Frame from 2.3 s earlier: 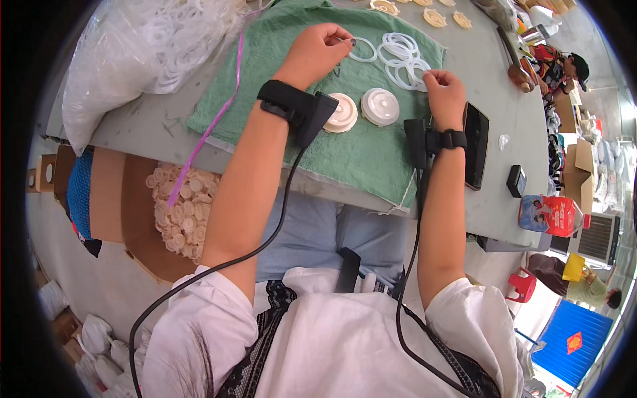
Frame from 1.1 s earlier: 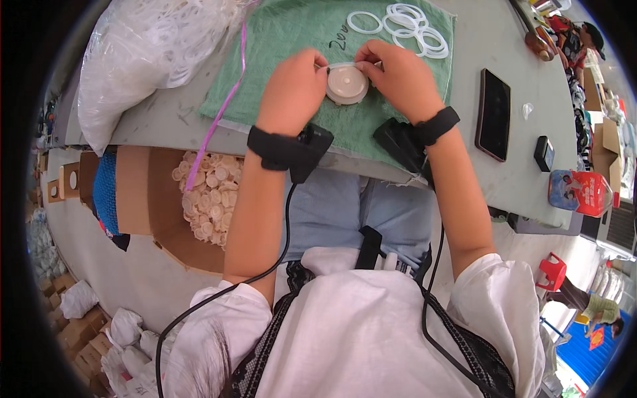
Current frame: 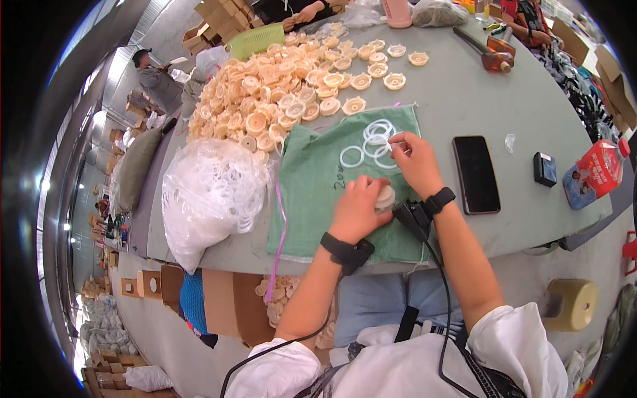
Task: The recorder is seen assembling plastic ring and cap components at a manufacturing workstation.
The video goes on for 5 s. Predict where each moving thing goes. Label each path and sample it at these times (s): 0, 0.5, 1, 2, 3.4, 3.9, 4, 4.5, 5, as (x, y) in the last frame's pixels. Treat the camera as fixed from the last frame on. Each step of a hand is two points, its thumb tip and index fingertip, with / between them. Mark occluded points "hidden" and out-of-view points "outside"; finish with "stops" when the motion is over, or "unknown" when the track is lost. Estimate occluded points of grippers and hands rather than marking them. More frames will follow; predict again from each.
beige plastic cap: (384, 196) (270, 282) hidden hidden hidden hidden hidden hidden hidden
white plastic cap: (385, 204) (274, 286) hidden hidden hidden hidden hidden hidden hidden
translucent white ring: (384, 196) (270, 282) hidden hidden hidden hidden hidden hidden hidden
left hand: (386, 216)/(385, 184) (279, 291)/(271, 271) (312, 317)/(297, 316) outside (326, 122)/(331, 117) (324, 119)/(331, 117) (324, 121)/(330, 118) (322, 118)/(328, 121) (319, 117)/(325, 117)
right hand: (394, 148)/(392, 143) (398, 144)/(396, 138) (396, 150)/(395, 145) (404, 152)/(401, 147) (359, 66)/(364, 53) (365, 68)/(376, 63) (362, 71)/(375, 64) (359, 61)/(372, 58) (347, 45)/(362, 48)

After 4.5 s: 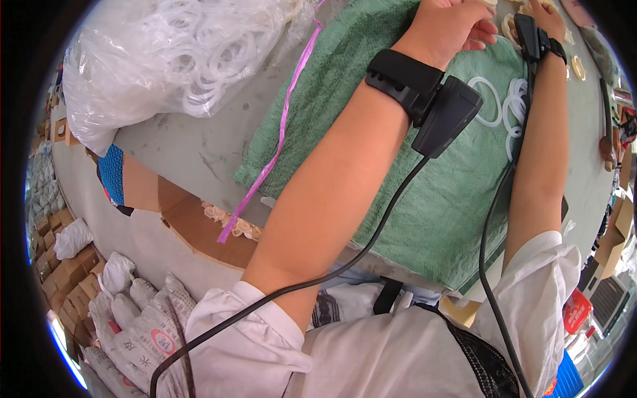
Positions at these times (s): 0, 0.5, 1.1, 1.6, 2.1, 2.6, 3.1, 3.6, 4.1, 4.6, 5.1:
cream plastic cap: hidden hidden (497, 145) (470, 176) (470, 176) (470, 176) (470, 176) (470, 176) (470, 176) (468, 169) (463, 201)
translucent white ring: hidden hidden hidden hidden hidden (530, 117) (538, 123) (476, 132) (456, 147) (485, 130) (485, 101)
left hand: (484, 8)/(487, 18) (484, 3)/(488, 11) (470, 7)/(480, 11) (477, 13)/(484, 14) (484, 25)/(491, 27) (483, 26)/(488, 27) (523, 77)/(521, 72) (460, 129)/(457, 124) (431, 144)/(425, 132) (445, 177)/(449, 134) (431, 171)/(447, 167)

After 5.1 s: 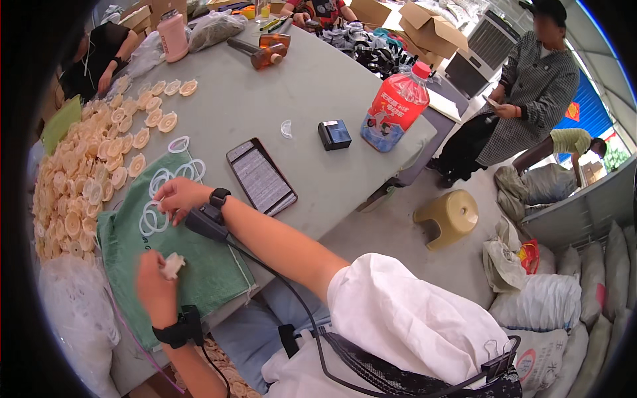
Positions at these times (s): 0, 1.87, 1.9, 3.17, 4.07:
cream plastic cap: (173, 266) (189, 283) stops
translucent white ring: (155, 216) (191, 269) (191, 269) (183, 273) (198, 283)
left hand: (168, 272)/(159, 265) (183, 286)/(181, 287) (184, 286)/(181, 287) (171, 284)/(169, 277) (114, 328)/(119, 309)
right hand: (161, 208)/(156, 203) (193, 268)/(197, 254) (194, 267)/(197, 252) (187, 262)/(184, 254) (184, 256)/(186, 247)

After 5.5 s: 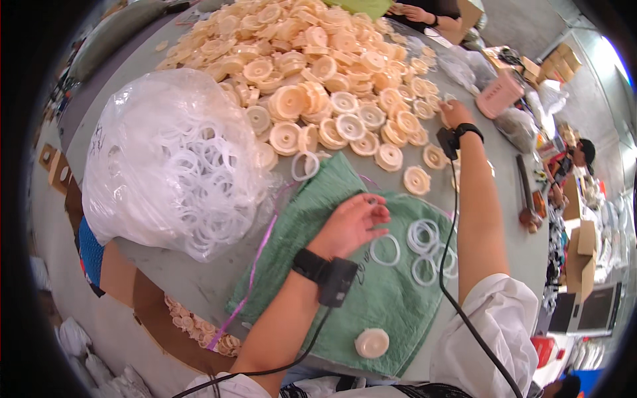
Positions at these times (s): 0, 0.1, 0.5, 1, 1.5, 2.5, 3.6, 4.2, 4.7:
white plastic cap: (449, 100) (448, 112) (440, 174) (403, 301) stops
beige plastic cap: hidden hidden hidden (475, 160) (465, 144) (437, 290) (429, 311) stops
translucent white ring: (447, 255) (447, 255) (447, 255) (447, 255) (447, 255) (447, 255) (468, 280) (433, 297) (433, 302)
left hand: (365, 204)/(374, 201) (368, 208)/(378, 205) (372, 208)/(381, 205) (370, 197)/(380, 196) (374, 193)/(383, 193) (376, 191)/(387, 190) (408, 230)/(414, 221) (420, 293)/(423, 278) (418, 292)/(423, 274)
right hand: (432, 102)/(441, 101) (434, 96)/(441, 100) (443, 92)/(449, 95) (416, 276)/(410, 266) (460, 146)/(464, 132) (442, 288)/(457, 256) (486, 275)/(480, 269) (441, 287)/(444, 284) (440, 300)/(442, 284)

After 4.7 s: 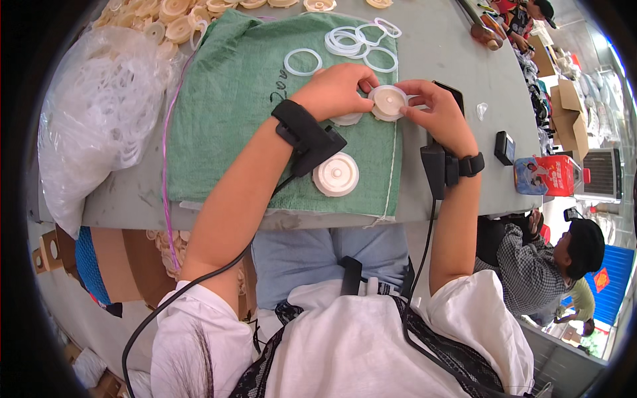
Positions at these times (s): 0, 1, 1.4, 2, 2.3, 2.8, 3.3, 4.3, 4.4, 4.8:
translucent white ring: (303, 62) (303, 62) (284, 54) (263, 47) (258, 45) (356, 87) (342, 90) (336, 92) (337, 97) (334, 112)
left hand: (372, 106)/(373, 88) (372, 82)/(365, 81) (314, 38)/(304, 28) (265, 46)/(246, 30) (264, 39)/(253, 35) (349, 87)/(345, 83) (327, 84)/(326, 82) (316, 91)/(319, 84) (320, 88)/(321, 83) (333, 92)/(314, 93)
right hand: (404, 109)/(398, 91) (395, 91)/(396, 88) (399, 85)/(399, 86) (395, 88)/(396, 85) (396, 84)/(396, 80) (370, 96)/(369, 90) (364, 102)/(363, 95) (360, 95)/(360, 87) (362, 95)/(360, 84) (351, 98)/(353, 83)

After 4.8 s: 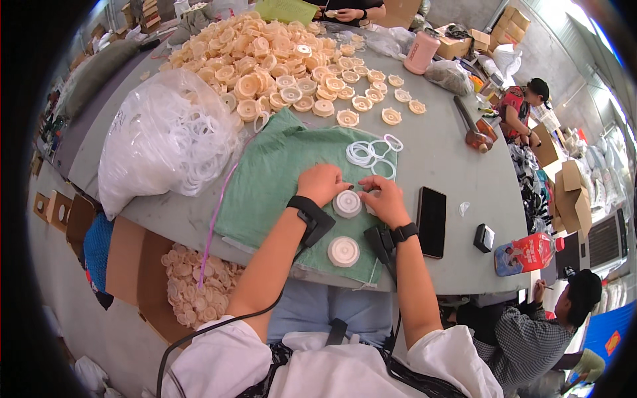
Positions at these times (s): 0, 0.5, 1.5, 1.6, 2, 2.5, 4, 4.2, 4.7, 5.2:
white plastic cap: (347, 204) (351, 199) (307, 195) (302, 202) (275, 208) (205, 304) hidden hidden hidden hidden
beige plastic cap: (377, 202) (377, 202) (313, 193) (308, 200) (283, 205) (207, 300) hidden hidden hidden hidden
translucent white ring: (377, 202) (377, 202) (313, 193) (308, 200) (283, 206) (207, 300) hidden hidden hidden hidden
translucent white ring: (347, 204) (348, 201) (298, 194) (293, 200) (267, 205) (203, 304) hidden hidden hidden hidden
beige plastic cap: (396, 81) (396, 81) (396, 81) (396, 81) (396, 81) (396, 81) (396, 81) (396, 81) (379, 69) (374, 76)
left hand: (348, 189)/(335, 187) (353, 213)/(353, 184) (299, 209)/(301, 179) (295, 214)/(297, 184) (271, 222)/(271, 189) (208, 313)/(195, 296) (244, 247)/(237, 232) (262, 233)/(255, 208) stops
right hand: (360, 195)/(363, 184) (368, 177)/(367, 173) (387, 161)/(379, 160) (387, 162)/(379, 160) (387, 163)/(377, 160) (384, 164)/(375, 162) (378, 138)/(379, 132) (376, 95)/(381, 88) (370, 72)/(379, 75) (382, 74)/(378, 76)

